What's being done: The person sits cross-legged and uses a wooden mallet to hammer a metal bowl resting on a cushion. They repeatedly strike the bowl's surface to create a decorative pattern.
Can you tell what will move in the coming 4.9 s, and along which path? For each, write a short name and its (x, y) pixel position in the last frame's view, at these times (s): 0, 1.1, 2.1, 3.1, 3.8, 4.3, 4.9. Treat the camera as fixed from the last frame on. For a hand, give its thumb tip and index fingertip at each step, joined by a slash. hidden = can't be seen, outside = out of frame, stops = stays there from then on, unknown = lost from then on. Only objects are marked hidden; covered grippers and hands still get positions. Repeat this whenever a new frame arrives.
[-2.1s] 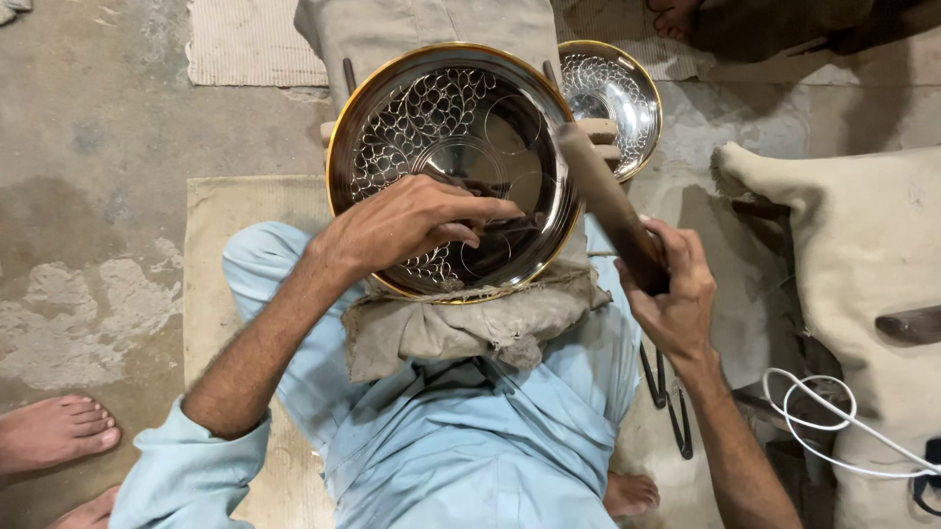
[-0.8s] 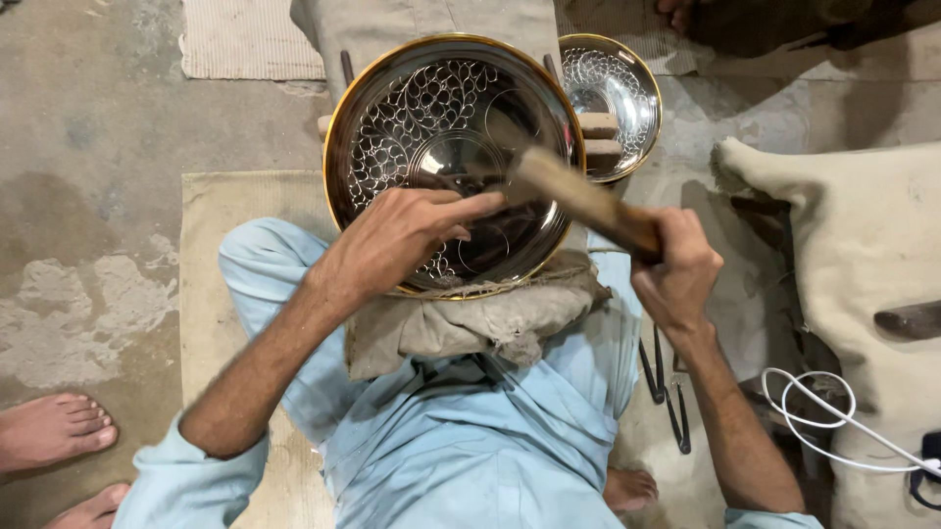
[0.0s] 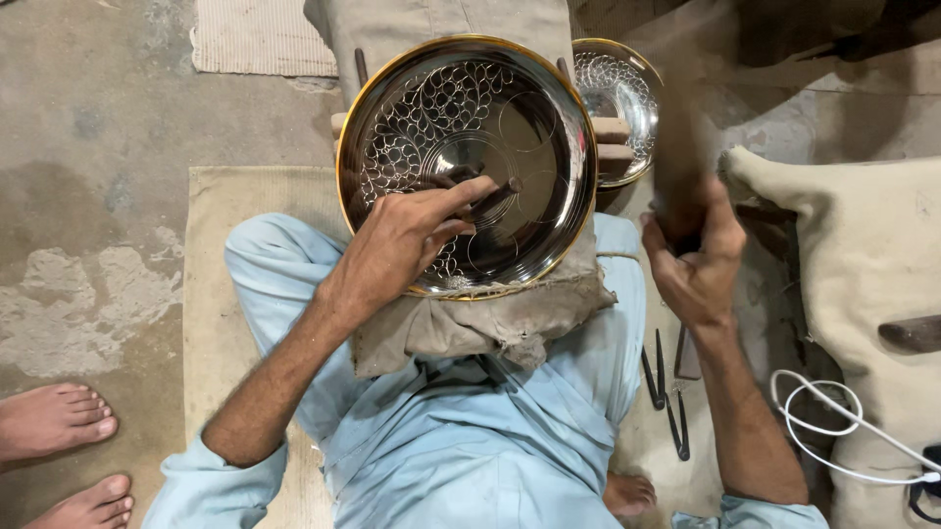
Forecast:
wooden mallet stick: (684, 140) (658, 210) (650, 102) (622, 205) (603, 194) (632, 152) (600, 126)
small dark metal chisel: (490, 201) (480, 195) (467, 180) (497, 198) (492, 198) (476, 181) (466, 177)
left hand: (465, 231)/(488, 178) (460, 228)/(478, 174) (469, 219)/(465, 156) (477, 228)/(507, 170) (472, 225)/(502, 171) (462, 215)/(471, 157) (463, 215)/(459, 152)
right hand: (651, 213)/(688, 167) (646, 234)/(645, 183) (670, 189)/(700, 102) (660, 251)/(663, 196) (651, 234)/(648, 188) (651, 204)/(639, 141) (659, 189)/(667, 112)

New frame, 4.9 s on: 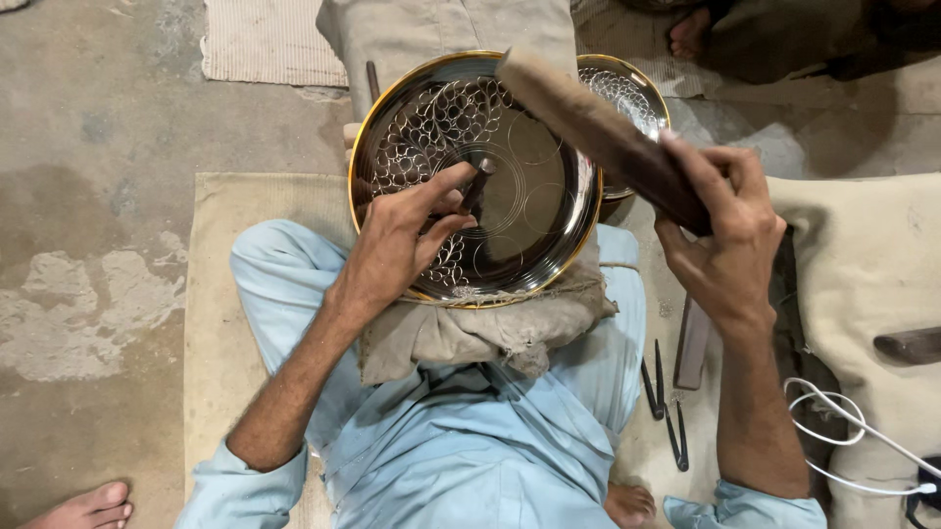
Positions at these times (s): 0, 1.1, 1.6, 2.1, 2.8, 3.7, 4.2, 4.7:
wooden mallet stick: (607, 141) (684, 136) (621, 194) (658, 223) (611, 185) (581, 169) (609, 218) (668, 319)
small dark metal chisel: (475, 187) (481, 191) (492, 194) (516, 221) (474, 193) (497, 198) (517, 220) (527, 254)
left hand: (470, 224)/(468, 162) (464, 221)/(483, 167) (479, 227)/(492, 168) (490, 243)/(524, 201) (481, 225)/(476, 165) (482, 230)/(494, 176) (490, 243)/(533, 195) (495, 247)/(546, 242)
right hand: (663, 204)/(673, 130) (672, 212)/(705, 145) (664, 259)/(668, 186) (655, 271)/(685, 224) (664, 238)/(673, 180) (661, 223)/(656, 168) (654, 255)/(665, 215) (643, 287)/(669, 281)

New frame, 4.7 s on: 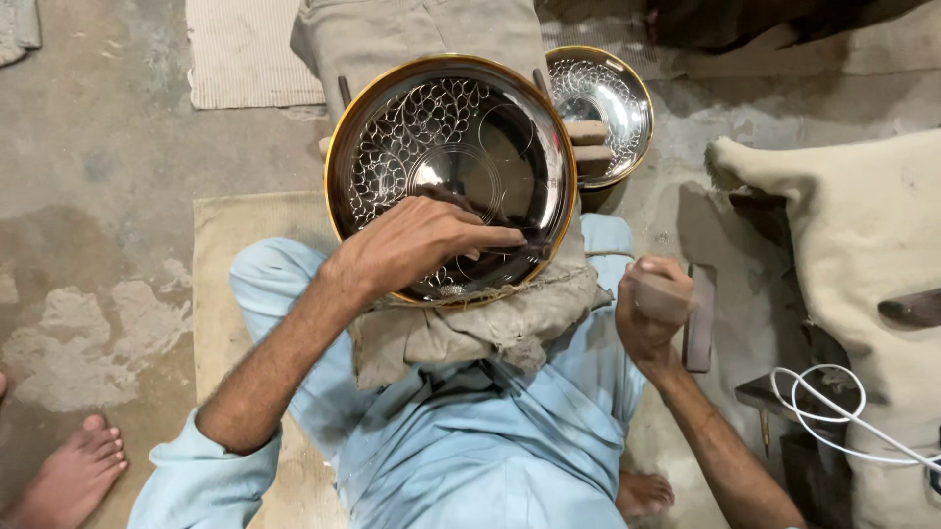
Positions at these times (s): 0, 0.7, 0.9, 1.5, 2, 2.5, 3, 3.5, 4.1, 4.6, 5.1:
wooden mallet stick: (660, 297) (615, 165) (611, 160) (638, 194) (651, 179) (603, 162) (643, 170) (565, 171) (572, 100) (586, 170) (692, 180)
small dark metal chisel: (509, 245) (497, 196) (498, 200) (502, 199) (504, 201) (480, 188) (502, 212) (494, 202) (458, 191) (500, 202) (501, 219)
left hand: (476, 242)/(526, 232) (483, 228)/(497, 173) (482, 226)/(500, 175) (486, 229)/(508, 175) (484, 229)/(512, 172) (473, 220)/(479, 163) (479, 238)/(513, 193) (474, 230)/(494, 177) (466, 225)/(451, 172) (481, 233)/(504, 178) (484, 244)/(515, 199)
right hand: (633, 268)/(657, 259) (619, 255)/(657, 190) (655, 240)/(673, 179) (629, 243)/(639, 189) (629, 236)/(648, 201) (627, 243)/(650, 189) (609, 259)/(649, 229) (620, 232)/(636, 202) (614, 173)/(633, 133) (624, 247)/(647, 217) (618, 268)/(635, 249)

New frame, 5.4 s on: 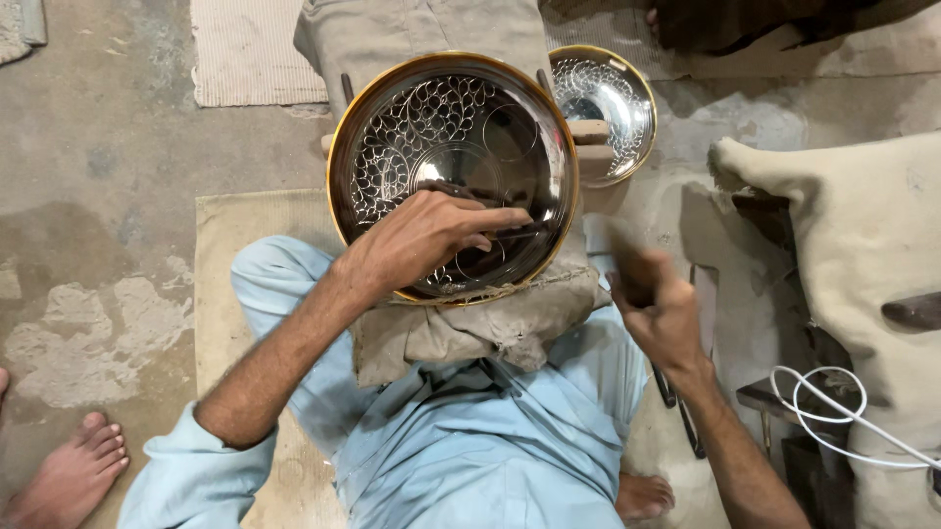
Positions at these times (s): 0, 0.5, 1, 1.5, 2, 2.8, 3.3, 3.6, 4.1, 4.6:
wooden mallet stick: (632, 269) (585, 261) (598, 271) (633, 258) (676, 313) (564, 212) (651, 115) (586, 132) (534, 100) (517, 112)
small dark metal chisel: (512, 232) (507, 253) (512, 260) (507, 238) (522, 268) (485, 224) (474, 207) (477, 204) (450, 196) (435, 194)
left hand: (488, 245)/(530, 211) (479, 240)/(539, 239) (488, 245)/(538, 243) (480, 244)/(524, 218) (470, 248)/(528, 247) (462, 243)/(495, 201) (462, 234)/(470, 180) (462, 235)/(471, 183) (453, 225)/(438, 173) (455, 221)/(427, 177)
right hand: (614, 284)/(637, 257) (615, 272)/(625, 260) (613, 241)/(632, 244) (609, 254)/(630, 247) (620, 242)/(653, 246) (611, 247)/(619, 226) (649, 202)/(688, 132) (638, 204)/(646, 135) (627, 160)/(615, 92) (628, 151)/(589, 83)

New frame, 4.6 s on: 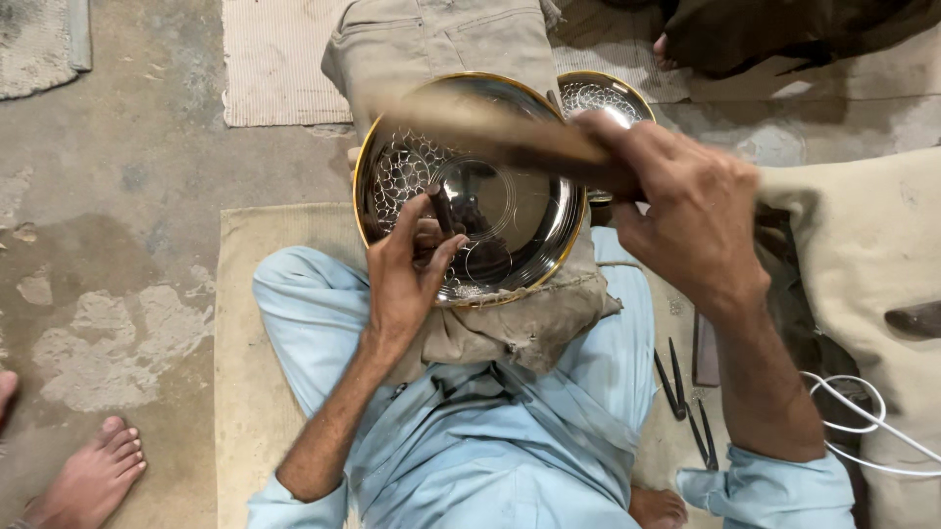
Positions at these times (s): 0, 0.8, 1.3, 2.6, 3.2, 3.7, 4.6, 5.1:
wooden mallet stick: (522, 138) (666, 176) (700, 179) (652, 306) (600, 303) (664, 247) (639, 195) (572, 98)
small dark metal chisel: (443, 213) (502, 227) (503, 228) (518, 281) (513, 286) (497, 256) (476, 223) (446, 215)
left hand: (462, 239)/(435, 197) (480, 253)/(503, 204) (479, 253)/(510, 204) (473, 264)/(528, 263) (469, 261)/(523, 268) (472, 260)/(515, 235) (460, 254)/(473, 203) (452, 243)/(441, 195)
right hand: (628, 175)/(590, 112) (632, 258)/(651, 222) (626, 264)/(640, 248) (627, 245)/(640, 253) (622, 250)/(631, 258) (626, 248)/(639, 240) (612, 234)/(628, 186) (605, 166)/(602, 96)

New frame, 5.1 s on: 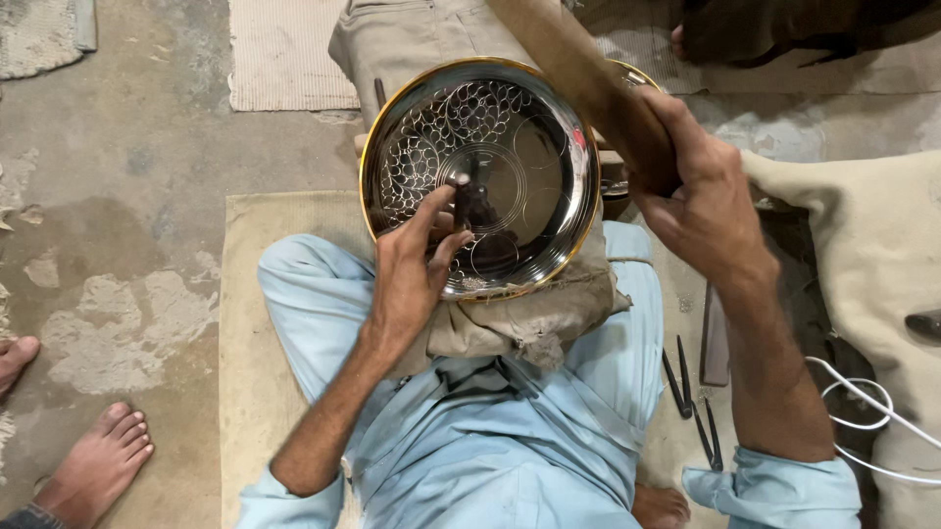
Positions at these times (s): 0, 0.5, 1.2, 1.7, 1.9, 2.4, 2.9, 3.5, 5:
wooden mallet stick: (595, 85) (503, 121) (594, 167) (584, 192) (578, 194) (581, 208) (639, 239) (645, 259) (591, 106)
small dark metal chisel: (460, 206) (429, 219) (500, 206) (504, 215) (503, 218) (501, 227) (506, 241) (510, 257) (455, 219)
left hand: (465, 234)/(456, 185) (459, 235)/(428, 217) (487, 238)/(499, 186) (490, 242)/(505, 190) (490, 243)/(507, 190) (483, 251)/(506, 199) (476, 262)/(519, 216) (482, 269)/(523, 236) (456, 254)/(446, 206)
right hand: (627, 157)/(628, 83) (614, 150)/(576, 83) (658, 216)/(659, 166) (652, 226)/(651, 185) (653, 231)/(642, 198) (651, 240)/(642, 214) (646, 260)/(643, 238) (642, 263)/(652, 248) (623, 186)/(628, 110)

